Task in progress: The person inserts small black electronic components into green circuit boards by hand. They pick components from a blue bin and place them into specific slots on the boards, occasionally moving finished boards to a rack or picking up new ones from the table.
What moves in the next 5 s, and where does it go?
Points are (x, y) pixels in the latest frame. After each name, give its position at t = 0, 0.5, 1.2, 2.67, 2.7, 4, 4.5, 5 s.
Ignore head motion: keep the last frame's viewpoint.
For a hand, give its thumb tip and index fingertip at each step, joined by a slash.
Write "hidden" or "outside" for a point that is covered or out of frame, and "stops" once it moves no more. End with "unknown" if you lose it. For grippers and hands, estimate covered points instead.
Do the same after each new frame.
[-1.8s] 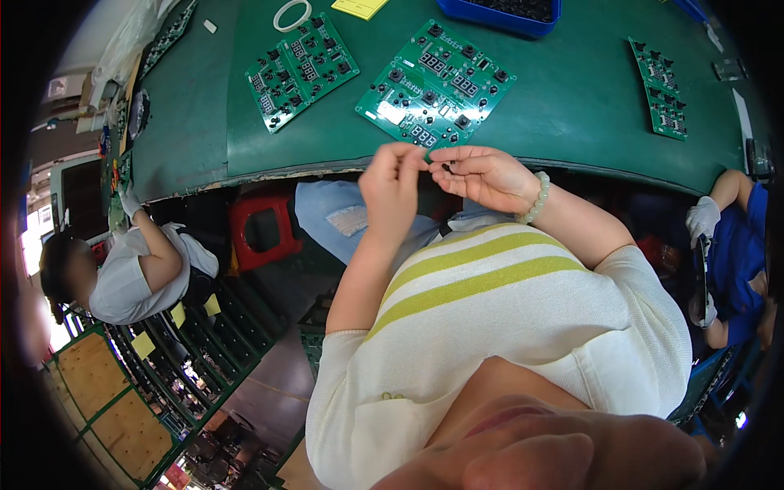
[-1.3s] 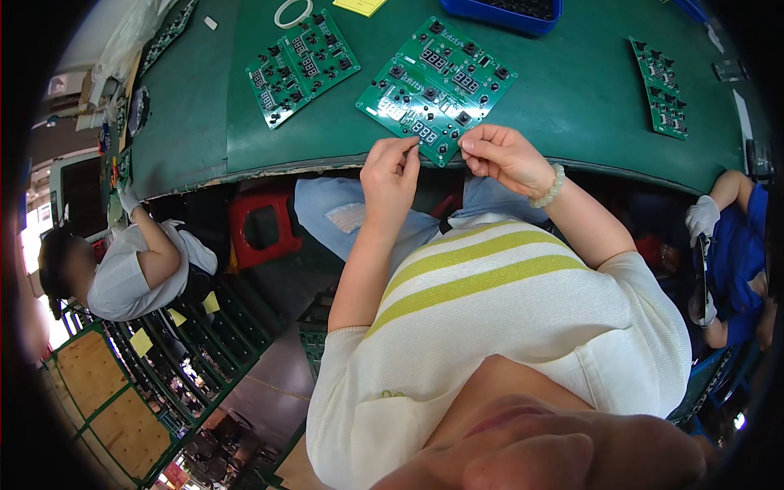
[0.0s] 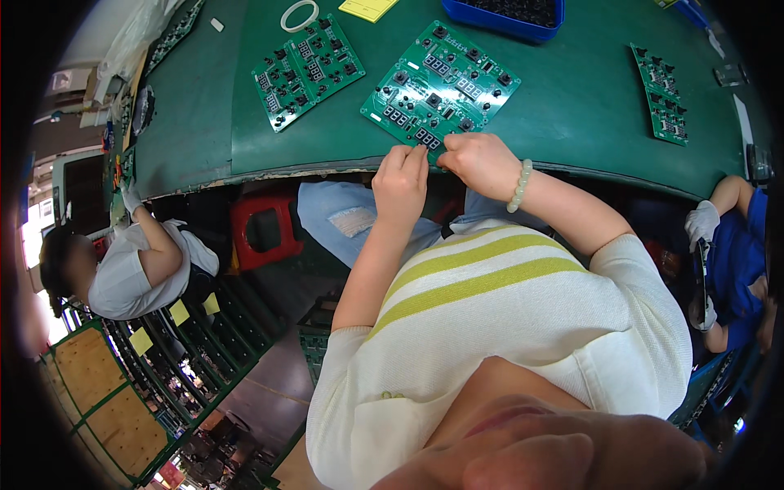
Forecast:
left hand: (425, 156)/(423, 148) (425, 155)/(422, 148) (447, 154)/(442, 142) (423, 118)/(422, 118) (422, 118)/(421, 118) (456, 122)/(452, 112) (458, 99)/(460, 88) (457, 98)/(457, 90)
right hand: (454, 167)/(454, 166) (465, 143)/(447, 138) (449, 132)/(451, 148) (452, 85)/(452, 84) (452, 85)/(451, 83) (497, 107)/(480, 110) (505, 83)/(503, 77) (499, 89)/(490, 82)

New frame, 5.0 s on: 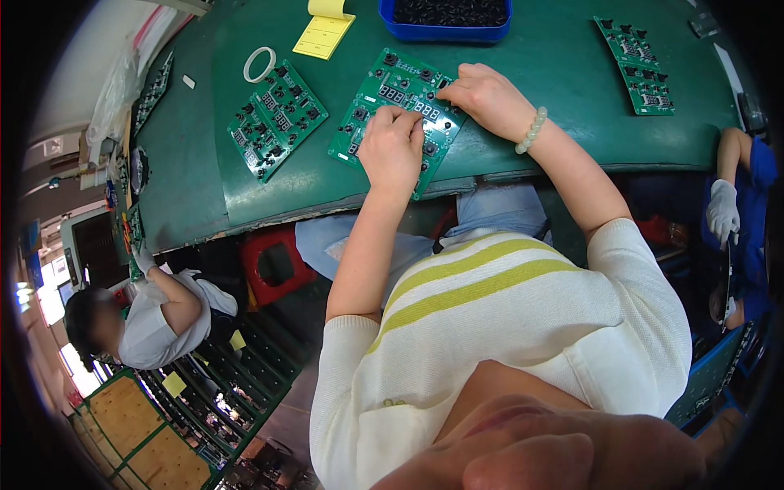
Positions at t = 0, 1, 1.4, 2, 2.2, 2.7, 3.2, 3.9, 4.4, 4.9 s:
handful of small black components: hidden hidden hidden hidden hidden hidden (448, 77) (471, 155) (484, 125) (466, 132)
left hand: (417, 123)/(415, 115) (417, 121)/(416, 122) (412, 116)/(405, 115) outside outside outside (359, 171)/(336, 173) (401, 155)/(398, 146) (422, 126)/(422, 117) (425, 125)/(423, 119)
right hand: (458, 104)/(447, 99) (455, 101)/(453, 97) (445, 15)/(453, 9) (445, 2)/(462, 3) outside outside (424, 46)/(415, 58) (453, 132)/(443, 140) (459, 125)/(456, 123) (452, 136)/(453, 129)

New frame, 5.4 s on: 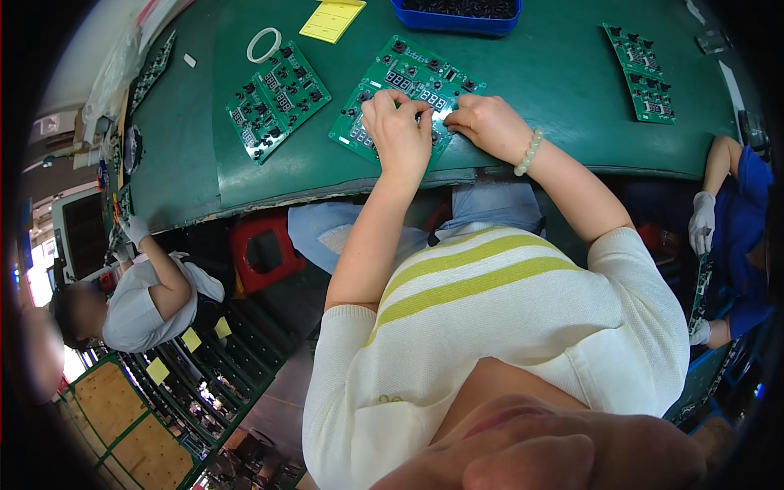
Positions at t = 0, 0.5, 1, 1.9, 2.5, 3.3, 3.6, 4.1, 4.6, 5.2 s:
handful of small black components: (478, 119) (486, 114) (463, 183) (467, 153) (495, 88) hidden hidden (491, 124) (471, 148) (487, 108)
left hand: (427, 115)/(424, 109) (426, 112)/(422, 106) (442, 181)/(437, 169) (432, 164)/(437, 163) (416, 86)/(416, 74) (426, 85)/(422, 81) (426, 84)/(422, 82) (449, 114)/(446, 104) (449, 139)/(447, 128) (371, 58)/(369, 54)
right hand: (455, 129)/(451, 124) (468, 104)/(448, 101) (439, 170)/(423, 172) (444, 166)/(446, 157) (468, 86)/(465, 83) (455, 103)/(454, 98) (455, 101)/(456, 100) (474, 106)/(457, 105) (457, 121)/(450, 136) (465, 100)/(455, 98)

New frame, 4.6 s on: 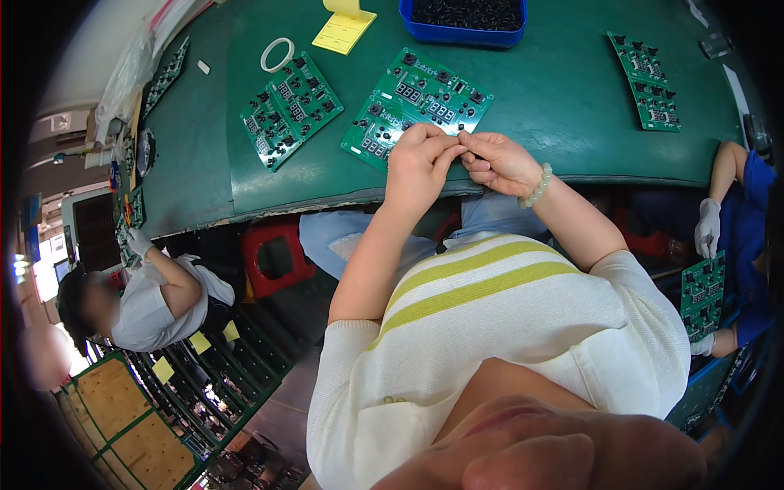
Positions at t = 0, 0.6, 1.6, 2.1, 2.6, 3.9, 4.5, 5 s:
handful of small black components: (479, 159) (494, 120) hidden hidden (476, 167) (474, 195) hidden hidden
left hand: (457, 150)/(455, 139) (382, 70)/(380, 66) (388, 71)/(387, 68) (383, 82)/(374, 69) (447, 162)/(443, 152) (459, 192)/(457, 189) (405, 178)/(401, 169) (389, 126)/(388, 116)
right hand: (465, 133)/(458, 147) (473, 112)/(463, 110) (443, 90)/(444, 88) (443, 86)/(442, 85) (455, 153)/(432, 147) (456, 168)/(434, 177) (473, 155)/(463, 156) (458, 83)/(449, 87)

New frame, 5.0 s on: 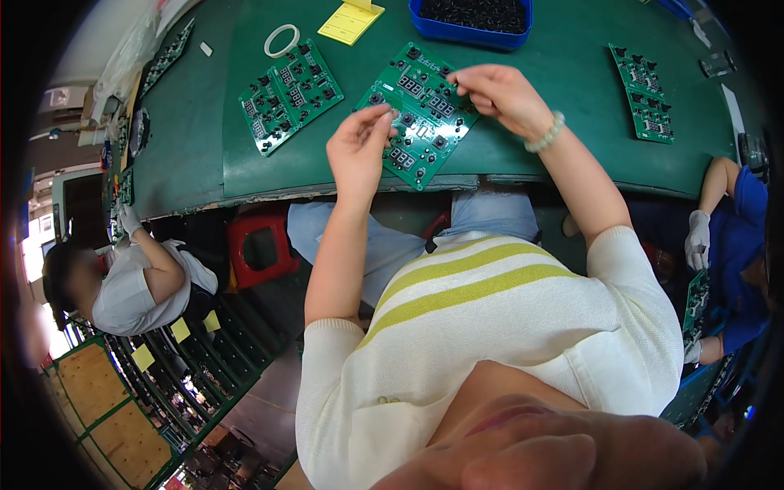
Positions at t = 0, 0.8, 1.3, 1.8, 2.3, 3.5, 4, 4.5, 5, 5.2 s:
left hand: (387, 116)/(387, 107) (412, 78)/(407, 77) (414, 77)/(410, 77) (417, 78)/(413, 76) (416, 77)/(413, 79) (300, 126)/(268, 108) (300, 127)/(271, 106) (281, 129)/(249, 131) (268, 132)/(252, 134) (277, 135)/(253, 134)
right hand: (459, 79)/(450, 83) (419, 68)/(415, 68) (424, 69)/(422, 65) (425, 72)/(422, 67) (426, 73)/(424, 68) (457, 25)/(446, 18) outside (503, 2)/outside (454, 76)/(441, 61) (451, 88)/(439, 65)

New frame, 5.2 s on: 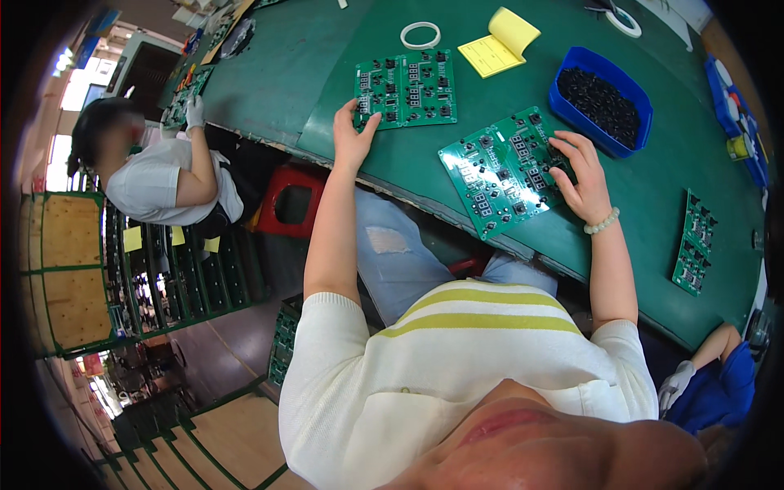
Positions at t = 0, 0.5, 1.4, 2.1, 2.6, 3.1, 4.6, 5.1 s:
green circuit board with digit displays: (405, 89) (413, 95) (414, 99) (395, 129) (368, 128) (290, 312) (334, 357) (334, 357)
left hand: (379, 117)/(358, 103) (395, 132)/(370, 123) (388, 73)/(352, 60) (364, 117)/(347, 117) (328, 127)/(315, 128) (268, 327)/(266, 332) (320, 364)/(318, 359) (329, 347)/(320, 348)
right hand: (556, 168)/(557, 144) (556, 158)/(558, 139) (555, 155)/(557, 136) (571, 148)/(569, 136) (573, 146)/(570, 135) (571, 141)/(564, 132) (607, 116)/(604, 110) (617, 113)/(615, 107)

